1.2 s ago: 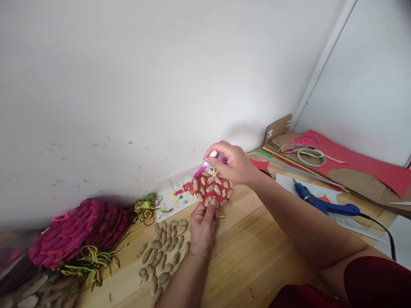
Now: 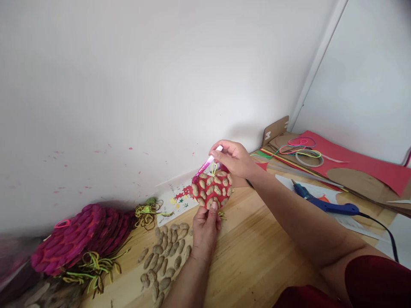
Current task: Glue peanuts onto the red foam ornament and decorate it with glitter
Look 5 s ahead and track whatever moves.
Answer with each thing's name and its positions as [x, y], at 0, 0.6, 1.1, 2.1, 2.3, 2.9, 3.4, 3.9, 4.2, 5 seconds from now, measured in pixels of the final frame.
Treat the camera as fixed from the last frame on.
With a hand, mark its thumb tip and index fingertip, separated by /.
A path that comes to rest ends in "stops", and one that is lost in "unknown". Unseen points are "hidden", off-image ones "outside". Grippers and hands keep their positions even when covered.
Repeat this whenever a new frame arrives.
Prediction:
red foam ornament with peanuts: [213, 189] [210, 190] [213, 194] [208, 195] [208, 195] [207, 195] [208, 194] [209, 195] [209, 195] [212, 194]
white and pink glitter brush: [209, 160] [206, 166] [207, 168] [205, 170] [207, 167] [206, 169] [204, 169] [205, 170] [205, 170] [209, 166]
left hand: [216, 202]/[217, 209] [213, 201]/[211, 200] [218, 203]/[213, 198] [213, 203]/[209, 196] [213, 202]/[209, 196] [213, 202]/[210, 197] [212, 201]/[212, 200] [214, 202]/[212, 197] [214, 201]/[213, 196] [216, 203]/[216, 198]
right hand: [210, 152]/[211, 155] [208, 155]/[209, 159] [207, 160]/[208, 163] [205, 162]/[207, 165] [206, 160]/[207, 164] [206, 163]/[206, 165] [205, 163]/[206, 165] [205, 162]/[206, 165] [205, 164]/[206, 166] [208, 161]/[209, 163]

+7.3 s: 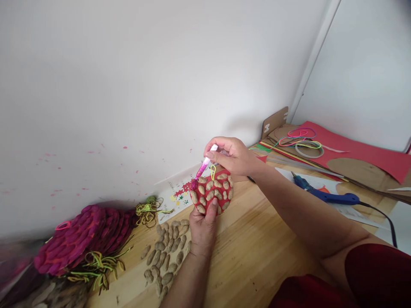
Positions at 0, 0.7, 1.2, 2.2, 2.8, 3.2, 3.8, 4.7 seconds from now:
white and pink glitter brush: [206, 162] [205, 163] [203, 166] [202, 166] [199, 169] [198, 170] [195, 175] [200, 172]
right hand: [205, 155]/[207, 157] [205, 157]/[205, 160] [202, 162]/[202, 164] [202, 160]/[202, 163] [198, 165]/[198, 168] [198, 165]/[198, 169] [195, 172]/[196, 175] [198, 166]/[200, 169]

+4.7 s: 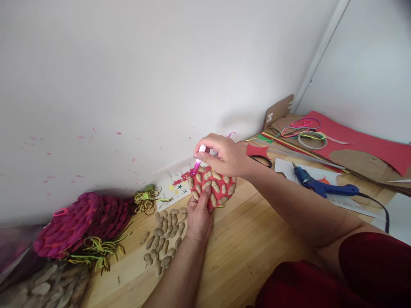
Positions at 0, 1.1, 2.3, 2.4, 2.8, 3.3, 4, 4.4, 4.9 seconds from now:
red foam ornament with peanuts: [212, 185] [212, 187] [217, 191] [218, 191] stops
white and pink glitter brush: [198, 160] [200, 161] [215, 178] [215, 179] [214, 179] [216, 178] stops
left hand: [210, 185]/[209, 183] [210, 187]/[203, 179] [214, 187]/[213, 185] [214, 187]/[213, 186] [215, 188]/[215, 188] [216, 189]/[216, 189] [216, 190]/[217, 191] stops
right hand: [197, 154]/[199, 157] [197, 160]/[199, 163] [217, 180]/[212, 180] [216, 182]/[212, 181] [216, 183]/[211, 182] [218, 181]/[211, 182] [218, 179]/[213, 181] stops

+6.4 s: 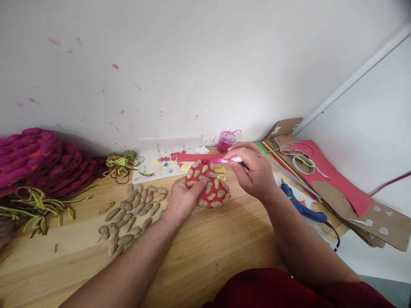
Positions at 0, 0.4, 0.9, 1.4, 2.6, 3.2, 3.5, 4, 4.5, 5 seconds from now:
red foam ornament with peanuts: [207, 184] [208, 184] [209, 185] [208, 186] [210, 188] [213, 189] [214, 190] [213, 188] [212, 185] [210, 183]
white and pink glitter brush: [225, 160] [226, 158] [230, 158] [226, 160] [233, 157] [242, 154] [248, 152] stops
left hand: [209, 179]/[207, 178] [208, 180]/[207, 180] [209, 179]/[206, 178] [208, 181]/[204, 176] [212, 182]/[207, 176] stops
right hand: [229, 161]/[223, 162] [230, 158]/[226, 160] [233, 157]/[228, 157] [229, 157]/[225, 159] [237, 153]/[233, 157] [246, 148]/[242, 153] [252, 146]/[247, 151] stops

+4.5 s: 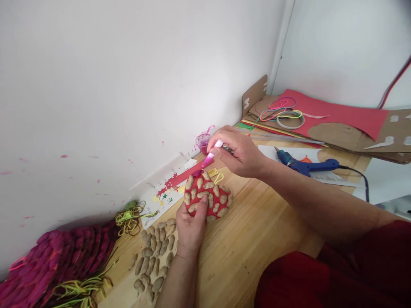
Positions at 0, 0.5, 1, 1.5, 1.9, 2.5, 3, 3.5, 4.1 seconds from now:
white and pink glitter brush: [211, 155] [210, 158] [212, 155] [213, 150] [214, 148] [215, 149] [214, 147] [214, 149] [216, 144]
right hand: [211, 149]/[212, 155] [210, 151]/[211, 155] [211, 149]/[212, 154] [215, 138]/[214, 146] [218, 134]/[217, 144] [218, 136]/[216, 146] [218, 136]/[217, 144] [217, 138]/[216, 145] [218, 130]/[218, 141]

